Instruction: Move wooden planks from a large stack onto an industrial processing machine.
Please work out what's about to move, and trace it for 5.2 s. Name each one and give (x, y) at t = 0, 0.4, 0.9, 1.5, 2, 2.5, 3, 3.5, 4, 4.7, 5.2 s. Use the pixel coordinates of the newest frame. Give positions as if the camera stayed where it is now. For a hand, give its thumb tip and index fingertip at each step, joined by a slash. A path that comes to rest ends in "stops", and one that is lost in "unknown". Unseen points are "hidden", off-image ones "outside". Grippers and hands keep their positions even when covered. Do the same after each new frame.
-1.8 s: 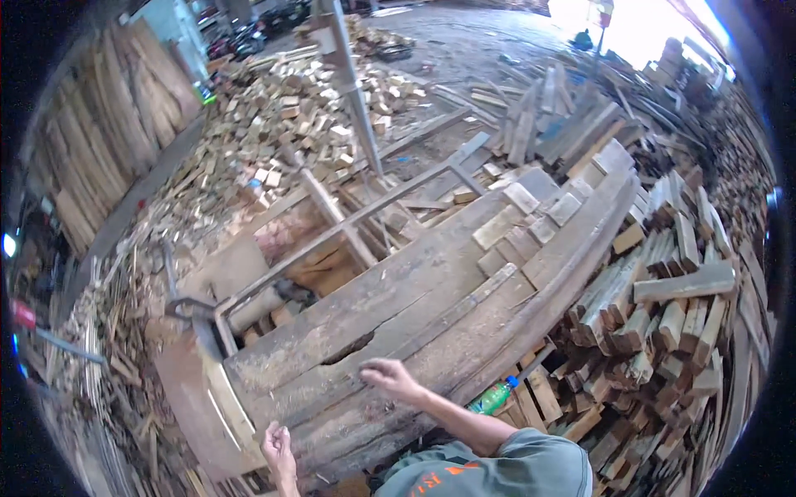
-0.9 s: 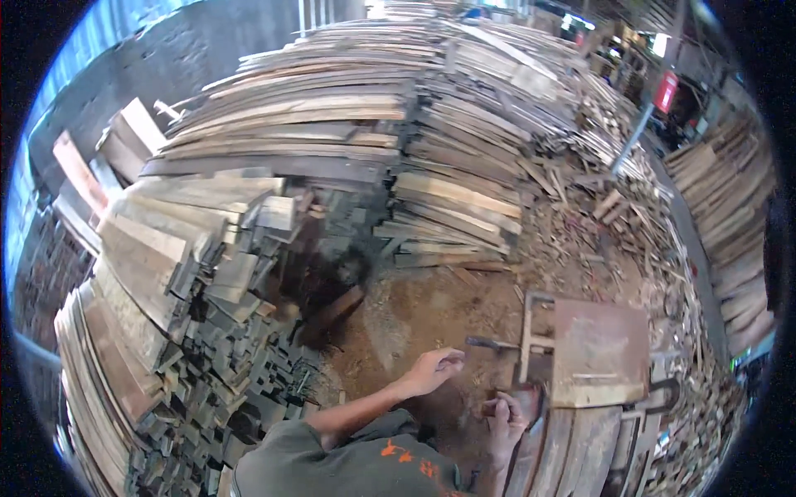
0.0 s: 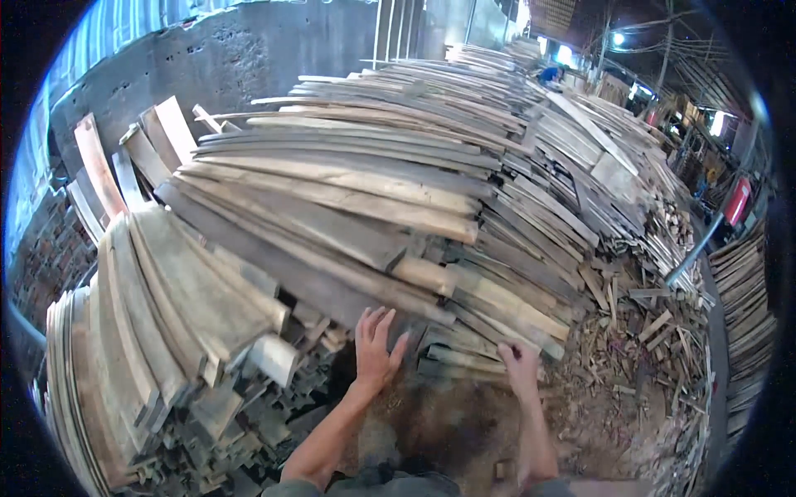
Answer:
long grey wooden plank: (357, 139) (357, 139) (348, 134) (344, 151) (324, 256) (379, 461) outside hidden hidden hidden hidden
left hand: (411, 339)/(397, 314) (423, 320)/(389, 289) (432, 322)/(399, 295) (421, 313)/(402, 290) (396, 309)/(400, 296) (330, 361)/(354, 351) outside outside unknown
right hand: (505, 349)/(506, 343) (451, 173)/(462, 149) (453, 152)/(462, 141) (430, 208)/(428, 177) (455, 443)/(459, 390) unknown

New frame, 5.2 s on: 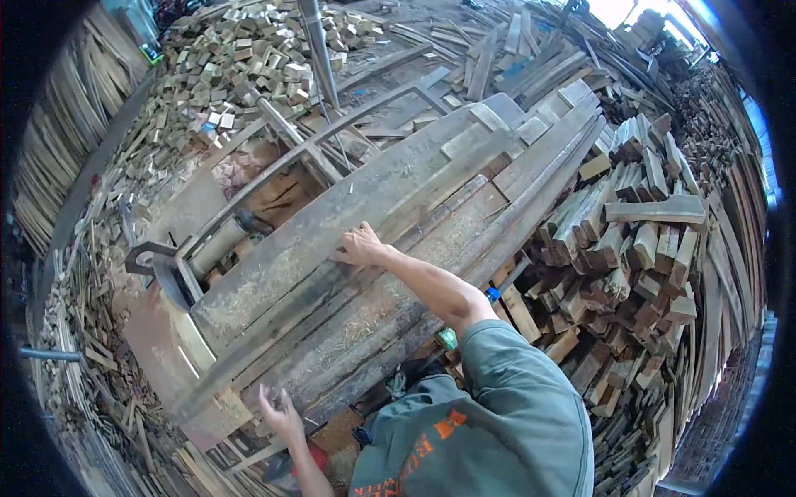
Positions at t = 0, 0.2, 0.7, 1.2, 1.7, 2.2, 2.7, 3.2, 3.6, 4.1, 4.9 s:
long grey wooden plank: (351, 248) (356, 250) (342, 273) (301, 307) (300, 306) (306, 305) (318, 299) (333, 289) (335, 288) (345, 291) (370, 255)
short grey wood offcut: hidden hidden hidden hidden hidden hidden (204, 415) (204, 415) (207, 400) (203, 422) hidden
wooden sliding saw table: (392, 261) (392, 261) (392, 261) (342, 295) (343, 293) (347, 294) (352, 292) (360, 283) (408, 244) stops
left hand: (282, 392)/(261, 385) (282, 399)/(261, 394) (287, 420)/(271, 417) (331, 394)/(308, 391) (334, 389)/(312, 388) (333, 390)/(308, 389) (338, 395)/(310, 395) (279, 449)/(258, 441) (218, 425)/(198, 407) (197, 430)/(185, 410) (297, 328)/(283, 318)
right hand: (332, 258)/(344, 253) (342, 257)/(354, 249) (364, 243)/(373, 233) (344, 278)/(340, 252) (345, 275)/(340, 251) (344, 277)/(340, 255) (345, 281)/(343, 260) (348, 280)/(347, 259) (355, 278)/(350, 255) (368, 278)/(361, 254) (343, 290)/(345, 263)

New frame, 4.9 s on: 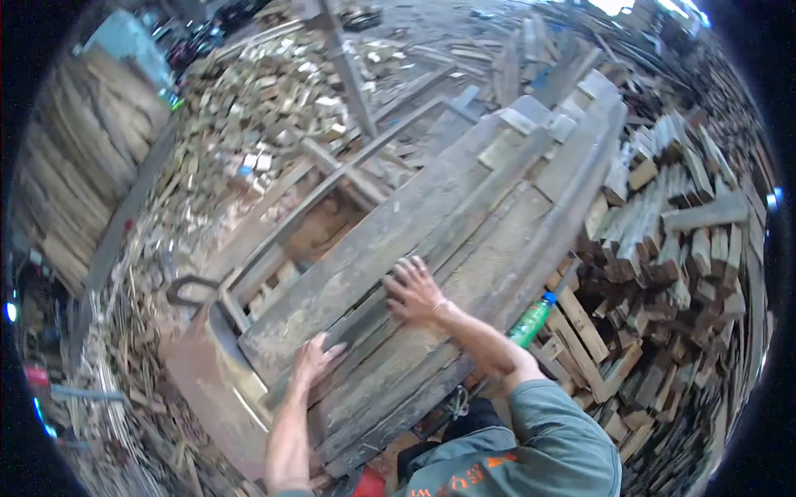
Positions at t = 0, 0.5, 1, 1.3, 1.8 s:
long grey wooden plank: (417, 265) (511, 204) (595, 97) hidden hidden
left hand: (347, 346)/(332, 338) (440, 346)/(427, 343) (549, 206)/(515, 182) (467, 350)/(440, 326) (459, 344)/(439, 327)
right hand: (393, 303)/(392, 274) (442, 425)/(437, 407) (559, 199)/(554, 201) (587, 132)/(599, 126) (531, 374)/(531, 370)

